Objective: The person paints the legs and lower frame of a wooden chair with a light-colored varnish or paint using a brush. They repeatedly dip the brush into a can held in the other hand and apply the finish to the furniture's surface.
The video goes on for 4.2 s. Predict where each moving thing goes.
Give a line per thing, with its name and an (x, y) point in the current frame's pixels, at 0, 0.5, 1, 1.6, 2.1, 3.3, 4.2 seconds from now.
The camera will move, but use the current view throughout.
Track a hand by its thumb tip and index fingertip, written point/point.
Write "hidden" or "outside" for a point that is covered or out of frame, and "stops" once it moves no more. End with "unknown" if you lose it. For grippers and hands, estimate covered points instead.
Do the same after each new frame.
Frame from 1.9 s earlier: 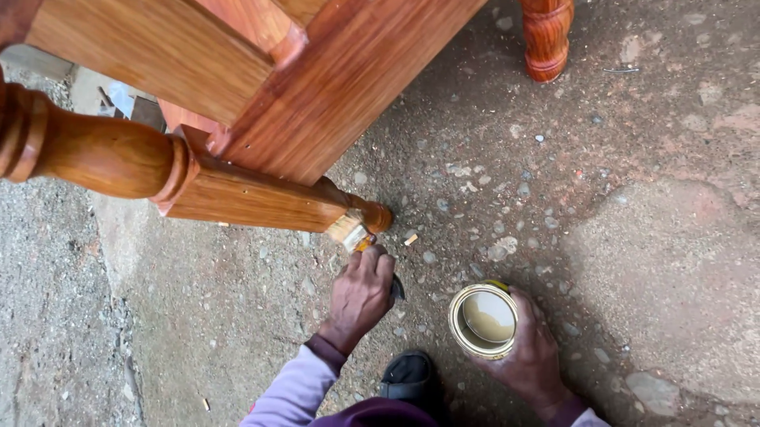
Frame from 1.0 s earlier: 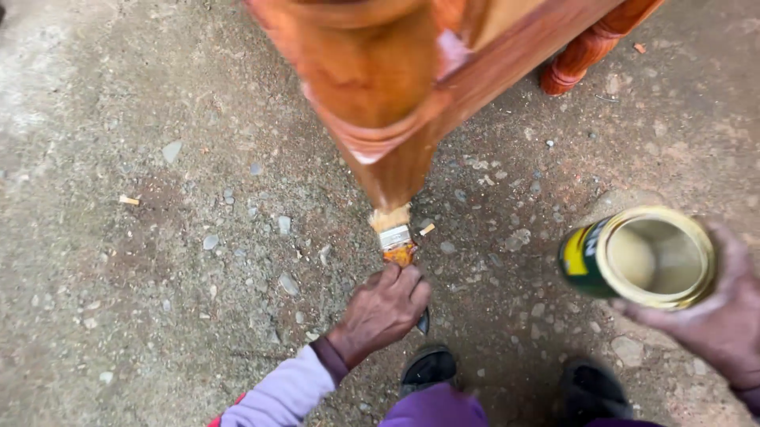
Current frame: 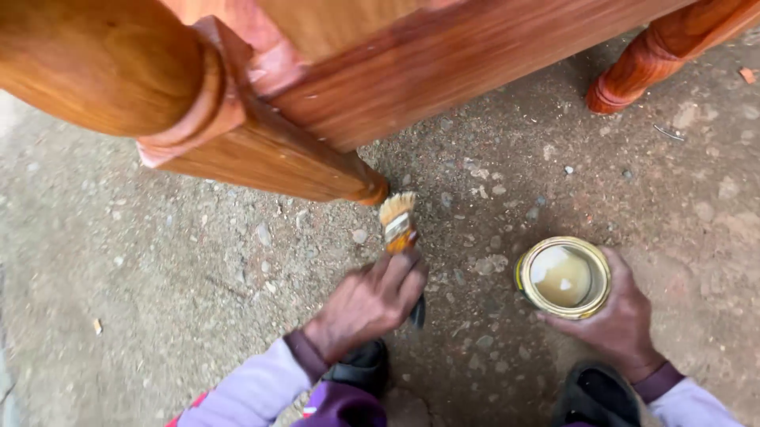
paintbrush with yellow and black handle: (401, 243) (411, 201) (410, 210) (400, 208) (420, 209) (412, 155) (408, 149)
open green and yellow varnish can: (563, 276) (558, 275) (562, 280) (593, 237) (555, 233) stops
left hand: (402, 278)/(412, 265) (434, 211)/(427, 211) (441, 213)/(435, 217) (431, 221)/(424, 223) (447, 224)/(440, 213) (448, 150)/(440, 155) (445, 152)/(433, 149)
right hand: (544, 310)/(607, 243) (539, 308)/(588, 240) (544, 313)/(597, 244) (586, 283)/(635, 186) (552, 275)/(573, 189) (547, 273)/(572, 189) (545, 268)/(571, 185)

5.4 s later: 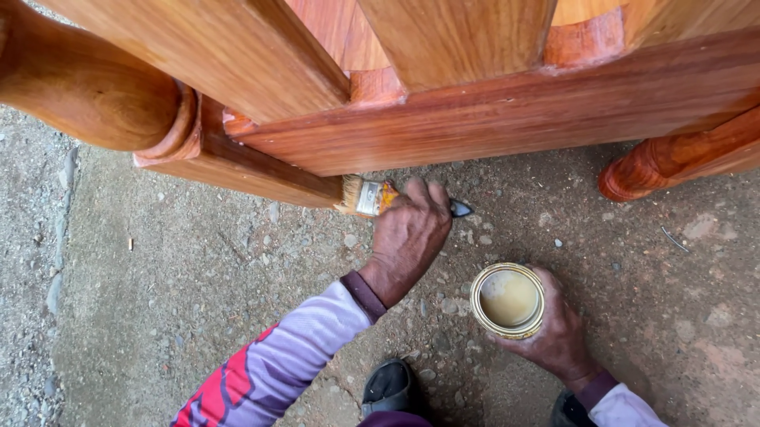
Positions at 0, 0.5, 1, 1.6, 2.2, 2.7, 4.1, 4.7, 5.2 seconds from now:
paintbrush with yellow and black handle: (391, 199) (382, 201) (380, 208) (408, 185) (381, 208) (376, 239) (309, 209) (318, 202) (276, 203)
open green and yellow varnish can: (508, 300) (509, 300) (508, 302) (507, 300) (506, 299) (506, 300) (504, 289) (505, 285) (498, 285)
left hand: (430, 199)/(420, 203) (421, 214)/(412, 215) (433, 219)/(412, 224) (457, 192)/(442, 194) (436, 207)/(417, 215) (411, 251)/(405, 244) (374, 222)/(357, 195) (385, 211)/(365, 193) (347, 216)/(332, 178)
right hand: (490, 333)/(537, 266) (489, 334)/(538, 268) (490, 336)/(538, 267) (489, 333)/(536, 266) (486, 332)/(535, 266) (487, 332)/(535, 268) (484, 321)/(532, 255) (478, 316)/(525, 255) (480, 316)/(524, 257)

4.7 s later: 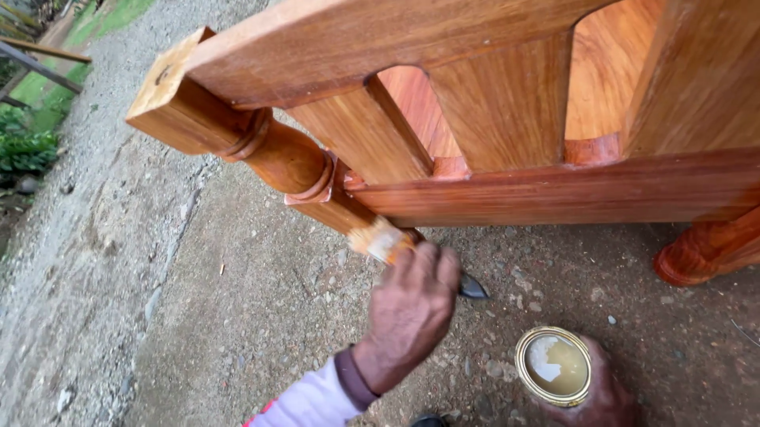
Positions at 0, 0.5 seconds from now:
paintbrush with yellow and black handle: (403, 253) (381, 245)
left hand: (451, 266)/(437, 251) (426, 261)/(419, 234)

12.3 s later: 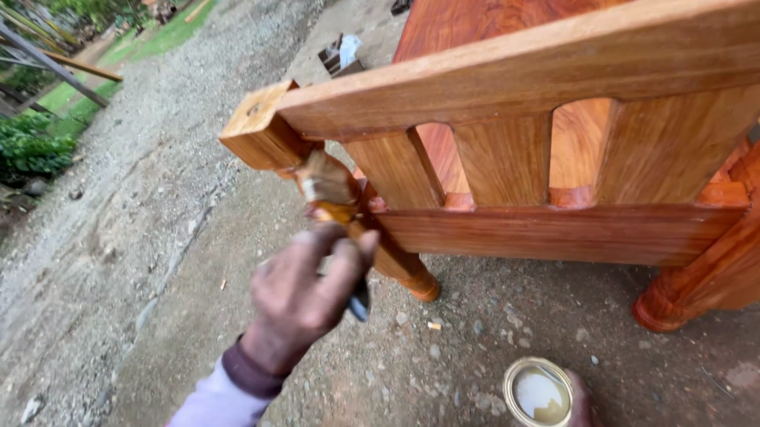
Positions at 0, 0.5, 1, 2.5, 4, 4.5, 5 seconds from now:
paintbrush with yellow and black handle: (337, 222) (328, 269) (287, 304) (324, 288) (387, 319) (383, 319) (380, 309)
open green and yellow varnish can: hidden (551, 392) (557, 399) (581, 401) (565, 408) (568, 414) (562, 406)
left hand: (377, 246)/(348, 246) (354, 294)/(332, 292) (298, 319)/(277, 321) (324, 300)/(317, 295) (385, 323)/(387, 316) (377, 324)/(377, 318) (382, 320)/(381, 314)

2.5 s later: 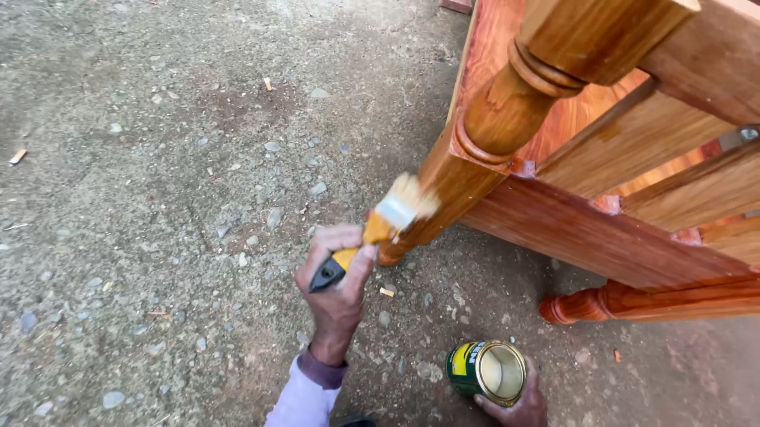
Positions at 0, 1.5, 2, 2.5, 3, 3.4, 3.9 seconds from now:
paintbrush with yellow and black handle: (373, 232) (347, 272) (347, 272) (338, 259) (348, 268) (363, 279) (319, 274)
left hand: (368, 248)/(358, 239) (344, 277)/(345, 269) (332, 276)/(332, 269) (338, 272)/(338, 265) (341, 274)/(339, 265) (359, 287)/(360, 280) (318, 283)/(313, 278)
right hand: (481, 396)/(528, 353) (480, 412)/(529, 366) (486, 418)/(532, 367) (485, 420)/(531, 368) (482, 414)/(530, 364) (483, 415)/(531, 362) (474, 418)/(529, 361)

